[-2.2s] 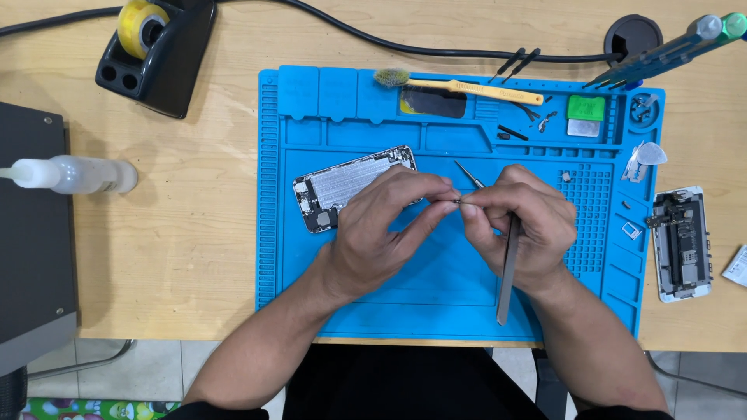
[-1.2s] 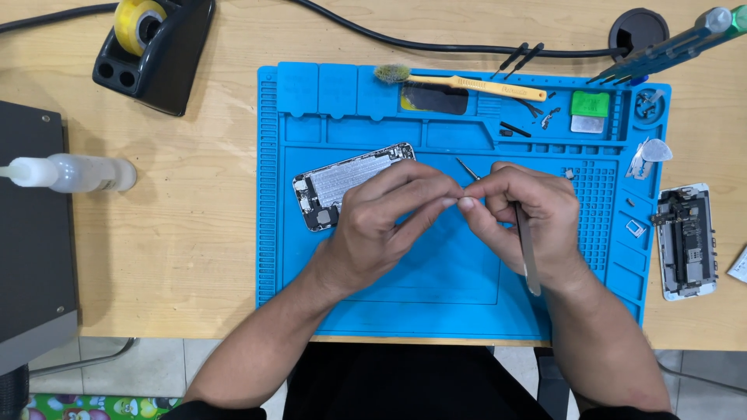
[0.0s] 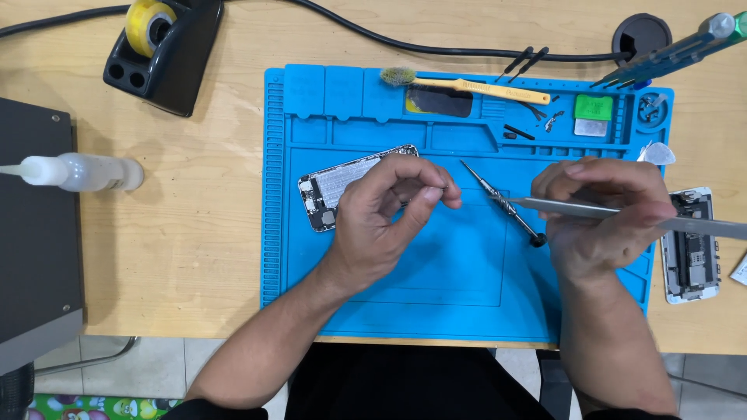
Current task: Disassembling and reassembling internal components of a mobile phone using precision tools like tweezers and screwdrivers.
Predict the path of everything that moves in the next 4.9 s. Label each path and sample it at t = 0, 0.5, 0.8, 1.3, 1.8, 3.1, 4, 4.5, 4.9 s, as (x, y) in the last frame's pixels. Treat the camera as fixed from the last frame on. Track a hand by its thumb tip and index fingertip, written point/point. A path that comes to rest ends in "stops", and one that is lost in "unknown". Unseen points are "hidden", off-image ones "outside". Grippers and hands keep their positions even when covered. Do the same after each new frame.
metal tweezers: (630, 217) (577, 204) (606, 209) (575, 213) (526, 189) (488, 190) stops
tiny black phone button: (445, 190) (440, 189) hidden hidden hidden (408, 250) stops
left hand: (437, 193)/(444, 184) (439, 196)/(440, 180) (423, 171)/(424, 157) (403, 242)/(410, 238) (408, 254)/(406, 255) (357, 215)/(332, 175) stops
right hand: (661, 212)/(577, 173) (544, 198)/(558, 175) (576, 191)/(582, 166) (525, 189)/(485, 173) (478, 177)/(476, 168) (443, 185)/(445, 170) (439, 180)/(440, 172) stops

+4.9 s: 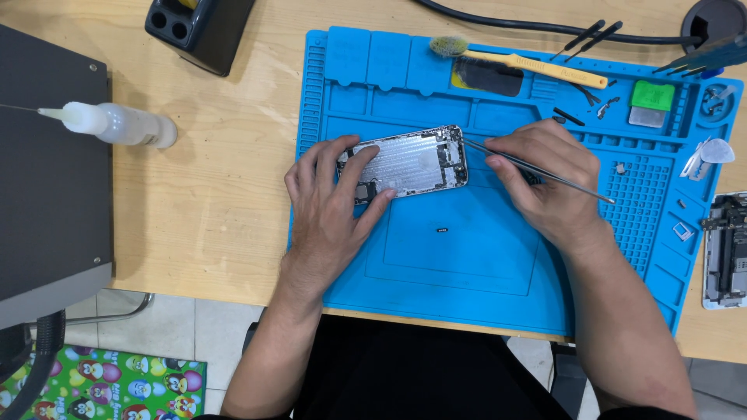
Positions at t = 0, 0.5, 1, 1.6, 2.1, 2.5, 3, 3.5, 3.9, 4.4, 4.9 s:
metal tweezers: (539, 170) (543, 170) (543, 173) (536, 181) (541, 168) (607, 153) (507, 243) (511, 236) stops
tiny black phone button: (442, 230) (442, 230) (442, 230) (442, 230) (442, 230) (442, 230) (442, 230) (438, 233) (480, 246) (488, 262) (482, 257)
left hand: (394, 191)/(375, 152) (394, 190)/(375, 152) (394, 191)/(375, 152) (393, 192)/(376, 154) (431, 225)/(432, 195) (412, 210)/(413, 208) (400, 206)/(405, 204) (405, 214)/(412, 210) (453, 257)/(468, 252) (461, 255)/(474, 252) (476, 259)/(483, 261)
right hand: (486, 158)/(489, 147) (489, 156)/(491, 149) (493, 156)/(491, 150) (485, 163)/(486, 155) (502, 169)/(483, 186) (549, 153)/(515, 174) (494, 256)/(490, 244) (440, 232)/(449, 232) (473, 250)/(487, 245) (492, 266)/(493, 261) (491, 268)/(495, 267)

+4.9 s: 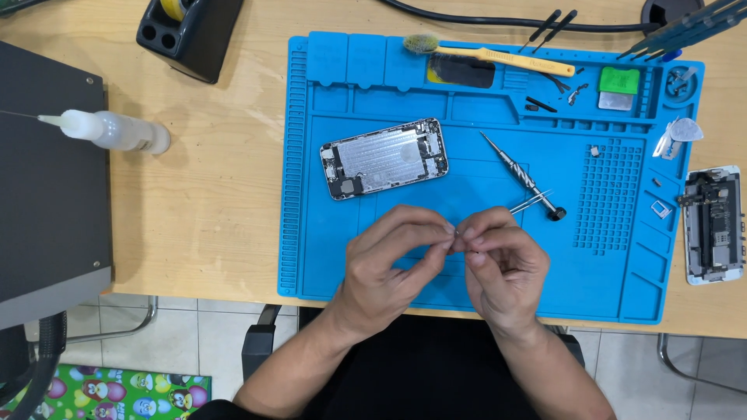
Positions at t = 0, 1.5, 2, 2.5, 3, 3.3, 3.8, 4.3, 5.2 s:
tiny black phone button: (459, 238) (483, 281) (488, 277) (491, 274) (530, 211) (605, 206) (584, 216) (583, 211) (529, 227)
left hand: (451, 239)/(457, 238) (478, 287)/(473, 277) (482, 285)/(476, 276) (482, 284)/(480, 275) (409, 210)/(411, 199) (386, 197)/(382, 186) (485, 159)/(483, 157) (475, 143)/(474, 150) (509, 217)/(518, 212)
right hand: (470, 250)/(475, 248) (490, 286)/(489, 278) (496, 282)/(491, 275) (496, 276)/(493, 275) (534, 215)/(528, 218) (609, 207)/(604, 209) (585, 219)/(574, 219) (582, 210)/(573, 209) (532, 234)/(527, 232)

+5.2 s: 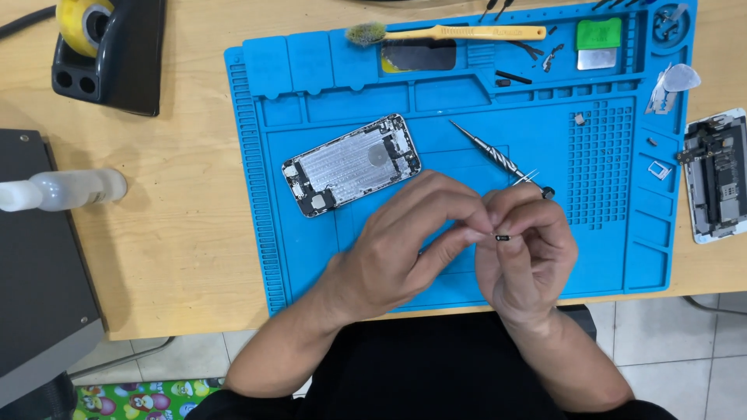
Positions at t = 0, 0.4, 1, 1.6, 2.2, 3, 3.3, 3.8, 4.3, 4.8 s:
left hand: (475, 236)/(487, 225) (471, 228)/(471, 221) (470, 228)/(481, 220) (470, 232)/(486, 226) (481, 235)/(479, 223) (481, 232)/(486, 227) (479, 232)/(493, 226) (482, 230)/(498, 219) (485, 241)/(494, 235) (490, 249)/(489, 241)
right hand: (510, 238)/(507, 233) (511, 247)/(511, 243) (505, 235)/(503, 231) (505, 233)/(503, 229) (500, 234)/(499, 227) (501, 235)/(502, 230) (494, 229)/(499, 232) (501, 227)/(497, 229) (506, 237)/(501, 241) (506, 238)/(499, 236)

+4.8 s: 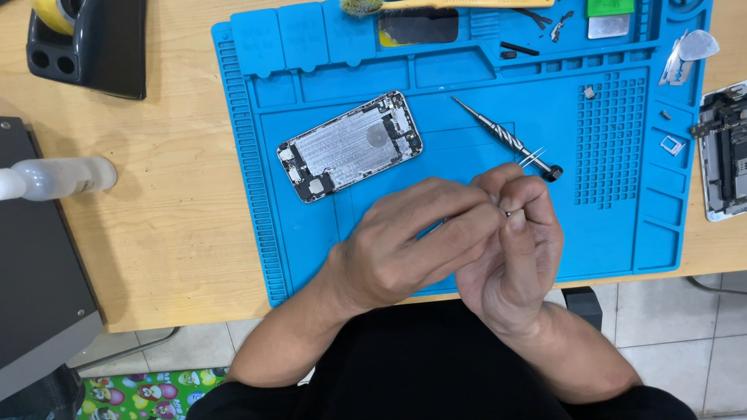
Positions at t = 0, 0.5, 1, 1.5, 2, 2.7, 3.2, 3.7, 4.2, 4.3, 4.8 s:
metal tweezers: (482, 194) (482, 194) (482, 194) (484, 194) (599, 263) (613, 325) (587, 320) (580, 322) (587, 317) (592, 315) (577, 324)
tiny black phone button: (509, 213) (516, 220) (483, 222) (444, 224) (443, 217) (471, 233) (483, 230) (480, 228) (478, 224) (483, 224) (483, 228)
left hand: (497, 228)/(496, 220) (498, 233)/(503, 220) (484, 238)/(508, 231) (436, 232)/(433, 217) (441, 230)/(430, 216) (472, 234)/(478, 221) (478, 238)/(473, 219) (477, 232)/(470, 218) (473, 228)/(472, 213) (479, 234)/(475, 212) (483, 232)/(478, 219)
right hand: (513, 217)/(505, 216) (523, 223)/(507, 226) (504, 235)/(496, 244) (480, 227)/(472, 210) (582, 260)/(604, 254) (538, 284)/(582, 286) (531, 278)/(572, 283) (523, 282)/(557, 283) (524, 256)/(556, 277) (535, 254)/(564, 274) (518, 271)/(558, 287)

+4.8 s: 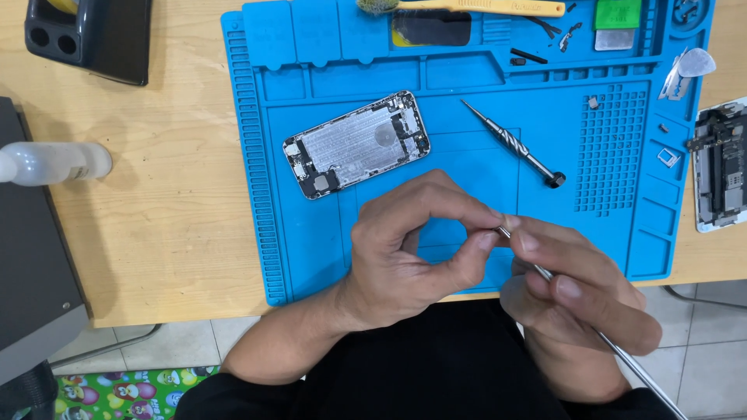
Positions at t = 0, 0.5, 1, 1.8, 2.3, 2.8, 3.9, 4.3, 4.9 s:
metal tweezers: (591, 327) (589, 322) (613, 320) (620, 288) (504, 95) (459, 108) (459, 113) (455, 113) (452, 116)
tiny black phone button: (498, 229) (500, 225) (508, 220) (488, 199) hidden hidden hidden hidden hidden
left hand: (498, 233)/(494, 220) (498, 228)/(490, 221) (503, 229)/(499, 210) (482, 206)/(487, 180) (340, 121)/(342, 119) (348, 105)/(349, 109) (360, 109)/(356, 106) (357, 105)/(352, 105) (349, 106)/(354, 104)
right hand: (528, 274)/(571, 290) (535, 282)/(573, 286) (554, 268)/(589, 280) (576, 262)/(597, 247) (416, 106)/(415, 95) (387, 112)/(382, 106) (387, 119)/(386, 110) stops

